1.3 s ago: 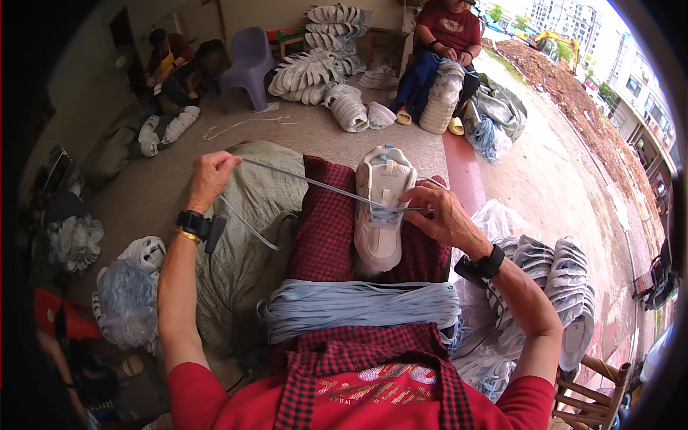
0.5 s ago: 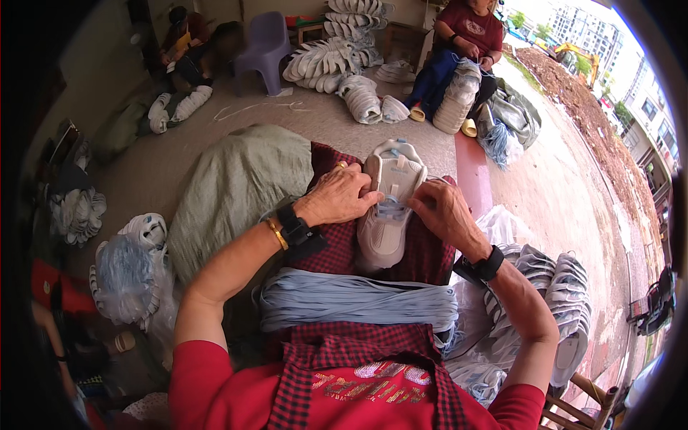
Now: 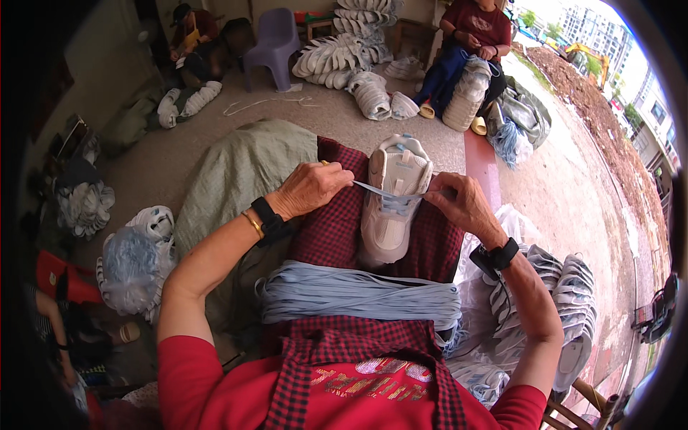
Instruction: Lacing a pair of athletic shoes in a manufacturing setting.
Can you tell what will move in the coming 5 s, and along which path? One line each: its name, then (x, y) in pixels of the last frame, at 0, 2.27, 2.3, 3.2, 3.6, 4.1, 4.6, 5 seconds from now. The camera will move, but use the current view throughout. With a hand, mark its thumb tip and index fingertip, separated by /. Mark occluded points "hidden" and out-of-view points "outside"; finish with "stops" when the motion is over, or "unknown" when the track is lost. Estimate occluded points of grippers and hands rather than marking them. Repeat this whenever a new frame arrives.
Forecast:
light blue shoelace: (393, 200) (392, 208) (392, 207) (394, 207) (400, 208) (393, 209) (388, 210) (403, 210)
left hand: (346, 185)/(347, 177) (365, 181)/(366, 176) (365, 181)/(366, 177) (367, 188)/(367, 186) (381, 192)/(384, 184) (379, 192)/(380, 182) (372, 187)/(373, 183) (410, 190)/(407, 190)
right hand: (431, 198)/(438, 198) (432, 202)/(435, 198) (432, 202)/(434, 198) (421, 202)/(429, 199) (426, 200)/(433, 196) (420, 204)/(418, 193) (414, 198)/(415, 197) (441, 165)/(433, 177)

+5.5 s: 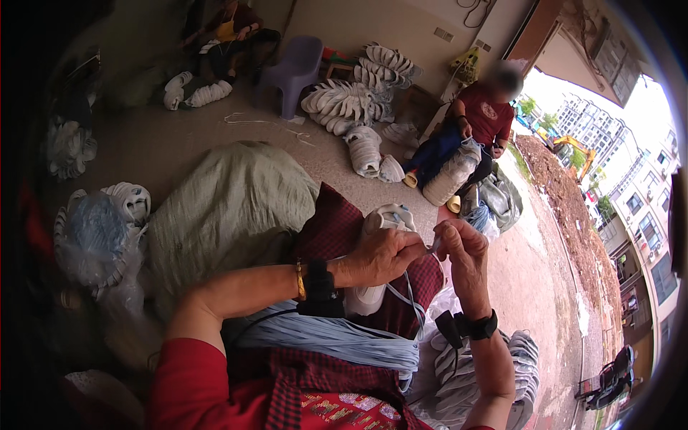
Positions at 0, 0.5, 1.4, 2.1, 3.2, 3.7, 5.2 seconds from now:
light blue shoelace: (409, 288) (397, 279) (380, 265) (382, 262) (382, 257) (380, 258) (385, 261)
left hand: (422, 252)/(417, 255) (446, 214)/(450, 235) (340, 151)/(348, 160) (361, 256)/(367, 245) (359, 251)/(365, 242) (351, 239)/(357, 231) (364, 246)/(356, 240)
right hand: (450, 227)/(435, 231) (414, 268)/(413, 266) (470, 247)/(455, 257) (416, 263)/(418, 259) (446, 247)/(439, 258) (388, 300)/(391, 291) (420, 267)/(418, 258)

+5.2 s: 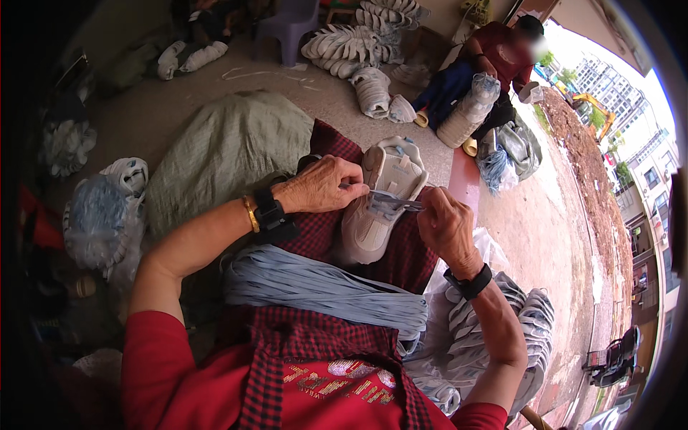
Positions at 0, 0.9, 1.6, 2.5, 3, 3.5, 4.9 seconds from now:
light blue shoelace: (387, 203) (380, 198) (374, 196) (385, 202) (380, 207) (384, 200) (383, 198)
left hand: (363, 187)/(354, 181) (357, 193)/(365, 173) (364, 207)/(366, 179) (368, 209)/(371, 181) (369, 196)/(366, 187) (345, 165)/(341, 163) (356, 179)/(368, 165)
right hand: (427, 210)/(425, 200) (402, 209)/(400, 199) (383, 221)/(383, 216) (407, 209)/(407, 202) (405, 210)/(407, 198) (426, 208)/(425, 193) (420, 211)/(423, 200)

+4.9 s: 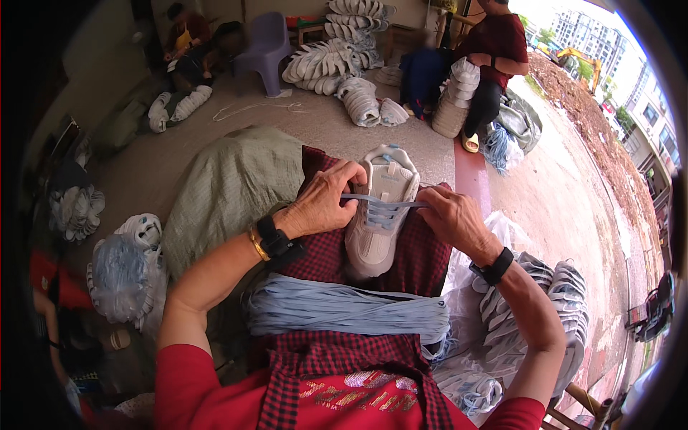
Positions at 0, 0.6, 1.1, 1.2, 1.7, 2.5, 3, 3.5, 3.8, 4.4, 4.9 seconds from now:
light blue shoelace: (383, 209) (383, 208) (389, 218) (395, 221) (384, 222) (382, 215) (383, 215) (387, 215) (383, 216) (374, 212) (378, 213)
left hand: (352, 196)/(361, 180) (270, 170)/(271, 168) (103, 164)/(103, 158) (92, 166)/(92, 159) (121, 143)/(121, 131) (360, 200)/(364, 194) (361, 200)/(360, 192) (366, 196)/(372, 181) (362, 189)/(376, 184) (358, 190)/(357, 183) (357, 185)/(355, 182)
right hand: (423, 212)/(423, 201) (489, 218)/(493, 217) (602, 243)/(603, 243) (614, 249)/(614, 249) (552, 223)/(551, 215) (414, 209)/(420, 207) (406, 207)/(414, 202) (411, 205)/(416, 205) (413, 210)/(415, 195) (404, 200)/(407, 196) (417, 122)/(407, 127)

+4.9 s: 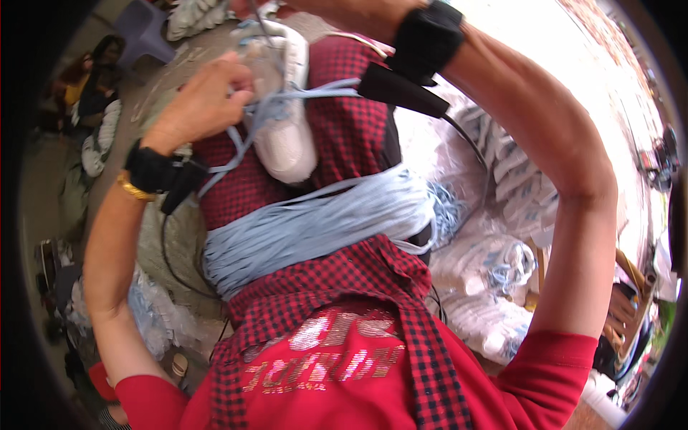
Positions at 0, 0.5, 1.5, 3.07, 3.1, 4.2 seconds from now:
light blue shoelace: (275, 104) (273, 112) (276, 109) (292, 105) stops
left hand: (243, 88)/(242, 87) (192, 80)/(206, 76) (227, 123)/(240, 115) (270, 93)/(268, 91) (270, 92)/(268, 89) (274, 87)/(264, 72)
right hand: outside (296, 43)/(296, 45) (288, 82)/(294, 75) (301, 75)/(301, 66) (302, 75)/(301, 65) (288, 76)/(280, 59)

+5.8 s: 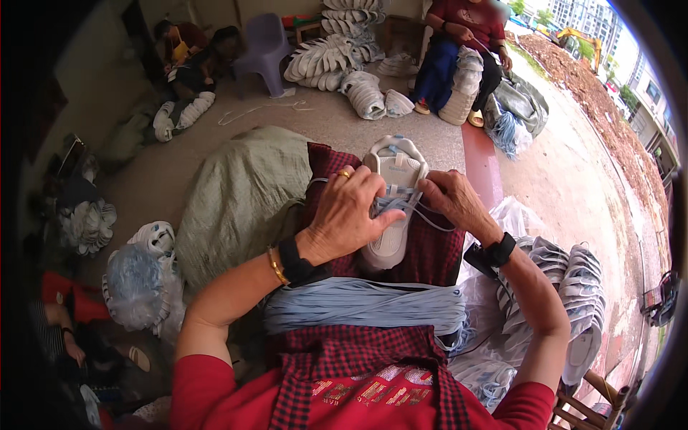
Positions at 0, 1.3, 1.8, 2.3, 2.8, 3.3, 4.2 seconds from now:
light blue shoelace: (396, 202) (395, 198) (392, 198) (394, 195) (403, 185) (393, 200) (387, 198)
left hand: (388, 210)/(375, 198) (330, 167)/(323, 166) (270, 158)/(264, 156) (305, 168)/(297, 156) (215, 219)/(218, 217) (308, 208)/(309, 200) (321, 175)/(318, 177)
right hand: (422, 185)/(430, 196) (425, 194)/(425, 195) (426, 197)/(426, 190) (421, 203)/(421, 201) (430, 215)/(423, 207) (427, 212)/(420, 206) (427, 199)/(425, 184)

